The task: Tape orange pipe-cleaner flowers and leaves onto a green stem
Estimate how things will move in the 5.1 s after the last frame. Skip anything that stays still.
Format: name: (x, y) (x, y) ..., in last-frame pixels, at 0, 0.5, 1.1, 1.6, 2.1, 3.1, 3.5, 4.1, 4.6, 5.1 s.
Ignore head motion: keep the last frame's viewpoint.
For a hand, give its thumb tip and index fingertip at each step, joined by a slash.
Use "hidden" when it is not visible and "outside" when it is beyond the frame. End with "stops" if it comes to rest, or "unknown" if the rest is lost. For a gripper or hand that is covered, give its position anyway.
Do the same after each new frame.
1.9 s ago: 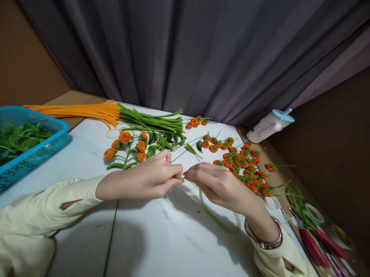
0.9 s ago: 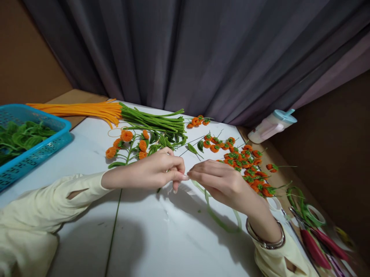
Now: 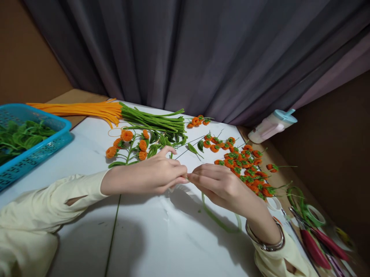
left hand: (189, 181)/(176, 185) (177, 171)/(174, 180) (184, 176)/(178, 180) (185, 179)/(181, 186) (183, 175)/(176, 182) (182, 180)/(179, 186) (189, 184)/(181, 187) (183, 176)/(179, 184) (183, 175)/(177, 184) unknown
right hand: (194, 181)/(188, 186) (194, 178)/(189, 182) (195, 179)/(189, 183) (202, 177)/(190, 185) (200, 174)/(191, 184) (204, 176)/(192, 188) (201, 180)/(192, 185) (201, 178)/(193, 182) (200, 177)/(190, 184) (199, 176)/(190, 186)

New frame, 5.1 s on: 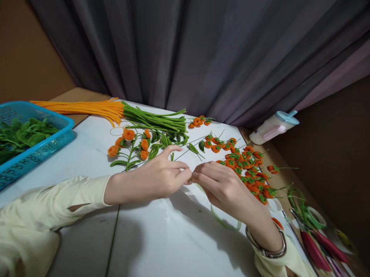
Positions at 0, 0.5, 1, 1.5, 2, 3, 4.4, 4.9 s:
strip of light green floral tape: (225, 224) (227, 223) (228, 222) (222, 219) (216, 219) (218, 219) (219, 225) (219, 225)
right hand: (201, 176)/(192, 186) (202, 178)/(196, 191) (200, 173)/(195, 184) (204, 173)/(200, 186) (197, 179)/(197, 193) (191, 180)/(190, 188) (233, 191)/(226, 187) (335, 264)/(339, 260)

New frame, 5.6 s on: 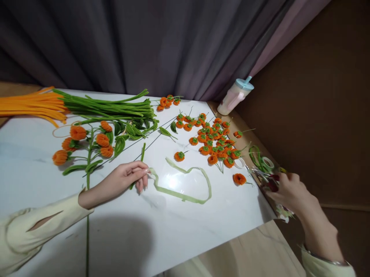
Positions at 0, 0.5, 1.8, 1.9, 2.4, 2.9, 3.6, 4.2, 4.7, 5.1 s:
strip of light green floral tape: (195, 200) (194, 201) (188, 201) stops
red-handled cutting pliers: (272, 182) (259, 197) (171, 168) (166, 166) (163, 167) stops
right hand: (265, 183)/(275, 178) (255, 197)/(248, 180) unknown

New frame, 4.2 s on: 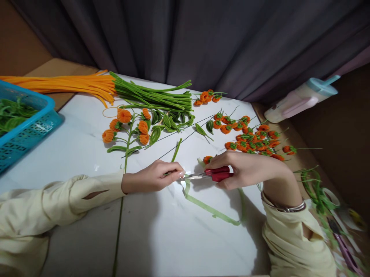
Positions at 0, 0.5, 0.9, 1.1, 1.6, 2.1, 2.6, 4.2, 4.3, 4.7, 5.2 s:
strip of light green floral tape: (224, 218) (224, 218) (224, 217) (224, 217) (224, 217) (224, 217) (224, 217) (224, 218) (225, 219) (206, 208) (231, 216)
red-handled cutting pliers: (214, 174) (215, 174) (215, 174) (215, 173) (215, 174) (215, 173) (214, 174) hidden hidden (237, 205) (186, 221)
left hand: (182, 173)/(180, 180) (181, 174)/(179, 181) (181, 174)/(179, 181) (181, 174)/(179, 181) (181, 174)/(179, 181) (181, 174)/(179, 181) (181, 174)/(179, 181) (180, 176)/(179, 182) (180, 175)/(178, 182) (181, 170)/(179, 178) (182, 165)/(179, 173)
right hand: (220, 185)/(223, 182) (221, 184)/(225, 181) (221, 183)/(227, 181) (222, 181)/(228, 180) (224, 181)/(229, 178) (224, 182)/(227, 179) (222, 181)/(226, 180) unknown

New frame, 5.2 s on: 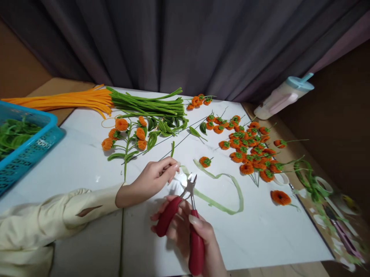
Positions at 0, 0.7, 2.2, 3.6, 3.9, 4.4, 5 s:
red-handled cutting pliers: (184, 215) (173, 210) (172, 208) (171, 208) (169, 209) (169, 209) (177, 211)
left hand: (178, 166)/(176, 174) (178, 171)/(179, 178) (177, 178)/(181, 180) (177, 173)/(179, 179) (177, 173)/(179, 178) (177, 175)/(179, 180) (175, 169)/(178, 174)
right hand: (192, 212)/(171, 198) (173, 203)/(162, 197) (172, 196)/(162, 190) (171, 198)/(158, 200) (168, 199)/(156, 203) (168, 199)/(157, 204) (182, 204)/(163, 200)

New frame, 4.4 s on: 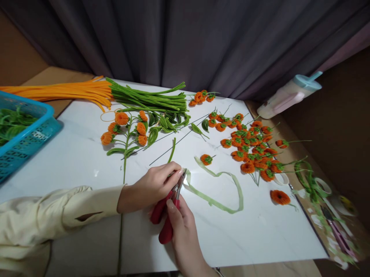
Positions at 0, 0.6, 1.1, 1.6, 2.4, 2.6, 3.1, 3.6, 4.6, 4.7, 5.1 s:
strip of light green floral tape: (225, 209) (225, 208) (222, 203) (197, 188) (215, 189) (215, 189) (216, 189) (213, 188) stops
red-handled cutting pliers: (169, 206) (178, 208) (198, 223) (223, 195) (225, 139) (224, 140) (221, 142) (219, 152) (212, 157) stops
left hand: (178, 171)/(180, 177) (177, 166)/(179, 171) (176, 152)/(175, 157) (177, 150)/(170, 157) (172, 140)/(166, 151) (172, 140)/(166, 150) (172, 141)/(167, 151) (173, 149)/(170, 157) (175, 156)/(175, 163) stops
right hand: (169, 195)/(157, 200) (183, 202)/(164, 197) (199, 240)/(180, 219) (210, 203)/(203, 204) (228, 133)/(224, 127) (227, 135)/(223, 132) (226, 142)/(218, 138) (222, 155)/(214, 152) (216, 158)/(209, 158) (216, 158)/(211, 158) (218, 158)/(213, 160)

